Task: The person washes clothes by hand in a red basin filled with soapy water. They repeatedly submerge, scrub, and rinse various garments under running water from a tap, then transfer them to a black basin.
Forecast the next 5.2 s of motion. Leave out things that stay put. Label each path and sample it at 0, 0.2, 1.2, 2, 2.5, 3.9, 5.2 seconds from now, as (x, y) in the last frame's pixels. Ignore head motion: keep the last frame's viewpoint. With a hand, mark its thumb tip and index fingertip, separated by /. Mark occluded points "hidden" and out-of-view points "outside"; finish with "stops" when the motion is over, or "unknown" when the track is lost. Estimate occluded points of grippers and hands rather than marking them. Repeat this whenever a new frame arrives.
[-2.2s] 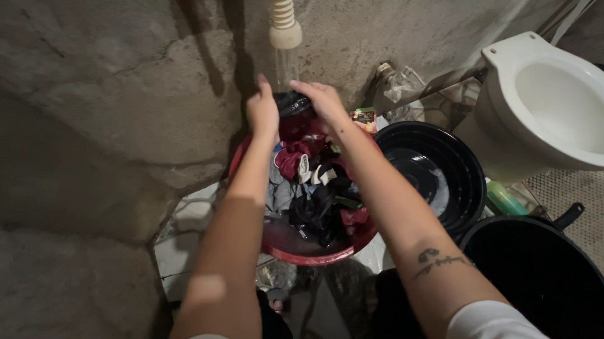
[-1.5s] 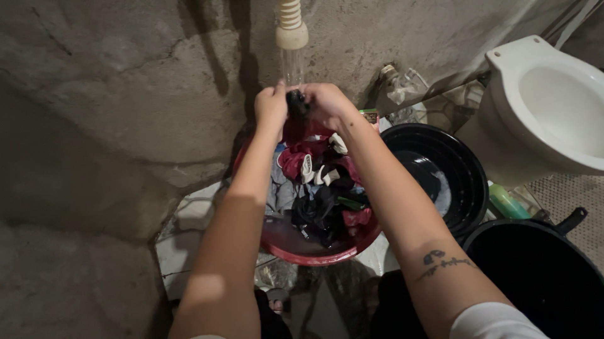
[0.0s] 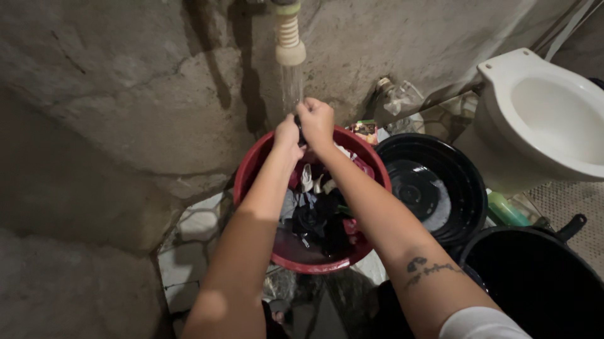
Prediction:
small black cloth: (300, 130) (298, 123) (294, 122) (301, 99) (302, 101) hidden (297, 119)
left hand: (291, 113)/(303, 117) (288, 106)/(297, 109) (283, 103)/(299, 110) (296, 99)/(290, 94) (280, 88)/(279, 104) (287, 101)/(299, 106) (286, 110)/(302, 108)
right hand: (298, 104)/(300, 109) (302, 104)/(297, 107) (280, 102)/(288, 105) (317, 81)/(306, 91) (317, 85)/(311, 85) (290, 98)/(290, 99) (289, 103)/(296, 103)

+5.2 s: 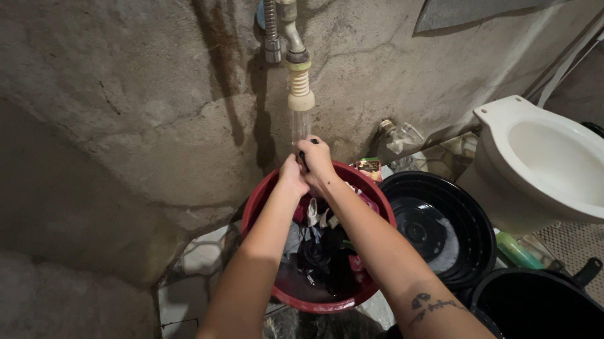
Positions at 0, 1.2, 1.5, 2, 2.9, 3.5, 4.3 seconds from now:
small black cloth: (303, 158) (304, 143) (306, 158) (300, 148) (303, 151) (305, 153) (323, 152)
left hand: (292, 149)/(307, 147) (283, 133)/(293, 144) (291, 141)/(306, 144) (277, 135)/(294, 148) (301, 144)/(309, 146) (288, 138)/(288, 134) (322, 149)/(324, 148)
right hand: (296, 144)/(303, 144) (320, 123)/(314, 127) (301, 128)/(297, 133) (305, 131)/(304, 145) (299, 143)/(297, 146) (299, 141)/(295, 132) (325, 136)/(325, 147)

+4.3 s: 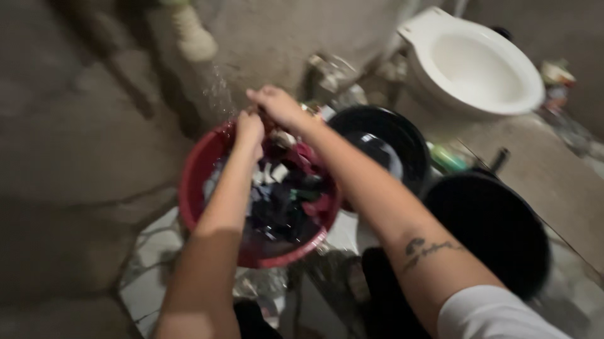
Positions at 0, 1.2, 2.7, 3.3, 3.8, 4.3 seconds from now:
maroon garment with white trim: (298, 155) (298, 155) (298, 155) (258, 159) (271, 165) (228, 186)
left hand: (258, 109)/(262, 108) (433, 176)/(427, 169) (262, 194)/(263, 191) (276, 163)/(273, 153) (270, 161)/(262, 152) (213, 104)/(216, 95)
right hand: (253, 93)/(259, 105) (446, 176)/(442, 161) (264, 192)/(262, 175) (292, 182)/(297, 178) (278, 176)/(296, 148) (269, 172)/(274, 131)

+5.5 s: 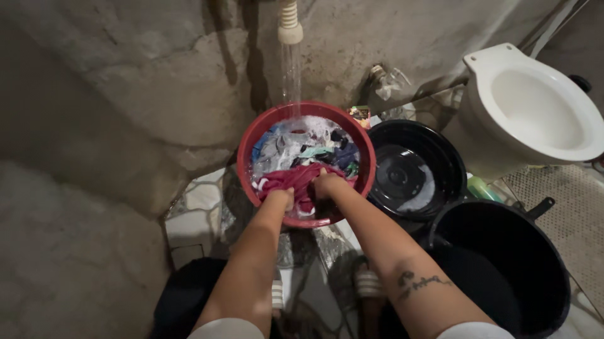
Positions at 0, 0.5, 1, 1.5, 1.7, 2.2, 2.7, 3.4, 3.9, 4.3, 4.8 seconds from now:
maroon garment with white trim: (300, 184) (292, 191) (299, 166) (302, 176) (307, 201) (301, 199) (295, 198) (310, 166) (304, 185) (329, 171) (322, 129)
left hand: (292, 208)/(288, 206) (305, 208)/(301, 204) (243, 132)/(242, 126) (271, 138)/(271, 136) (284, 178)/(285, 178) (300, 204)/(299, 202) (291, 191)/(291, 180) (272, 136)/(269, 136) (296, 202)/(294, 199) (331, 168)/(318, 125) (301, 122)/(303, 111)
right hand: (317, 201)/(315, 186) (318, 203)/(313, 186) (356, 143)/(351, 138) (349, 156)/(339, 148) (327, 206)/(320, 193) (318, 206)/(312, 195) (332, 211)/(321, 203) (339, 136)/(335, 124) (315, 200)/(310, 184) (327, 133)/(324, 122) (374, 107)/(365, 116)

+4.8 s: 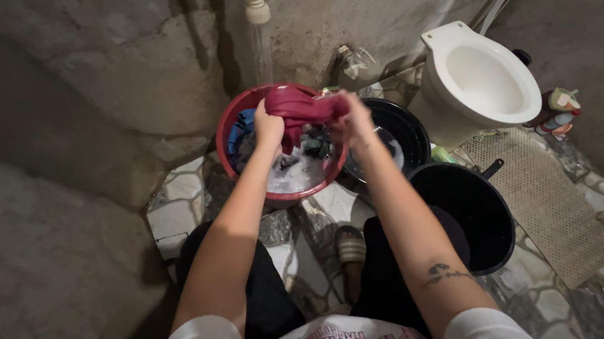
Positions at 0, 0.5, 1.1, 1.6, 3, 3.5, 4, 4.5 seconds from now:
maroon garment with white trim: (298, 110) (309, 128) (305, 140) (318, 147) (407, 215) stops
black garment with green panel: hidden hidden hidden hidden (304, 165) (299, 167) (308, 154) (307, 101)
left hand: (278, 106)/(280, 96) (301, 145)/(296, 123) (302, 115)/(299, 118) (316, 120)/(314, 123) (284, 156)/(285, 154) (275, 183)/(280, 165) (287, 169)/(288, 149) (266, 120)/(270, 112)
right hand: (344, 89)/(337, 98) (331, 98)/(327, 95) (304, 120)/(292, 122) (318, 128)/(310, 130) (315, 166)/(308, 143) (308, 172)/(311, 170) (298, 142)/(301, 125) (311, 71)/(317, 55)

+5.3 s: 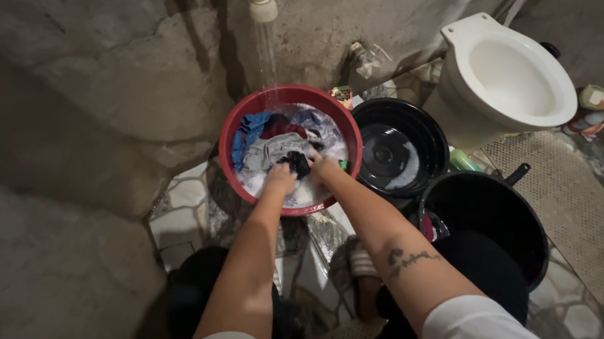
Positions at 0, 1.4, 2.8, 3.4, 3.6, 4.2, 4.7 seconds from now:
black garment with green panel: (298, 165) (315, 75) (298, 190) (327, 87) (331, 108) (290, 164) (309, 177)
left hand: (295, 176)/(286, 165) outside (286, 194)/(284, 192) (316, 147)/(306, 127) (299, 127)/(285, 125) (275, 169)/(274, 167) (298, 193)/(292, 180)
right hand: (315, 185)/(306, 163) (320, 150)/(319, 141) (309, 200)/(312, 194) (341, 1)/(337, 1) (354, 33)/(355, 28) (304, 192)/(300, 170) (321, 186)/(317, 181)

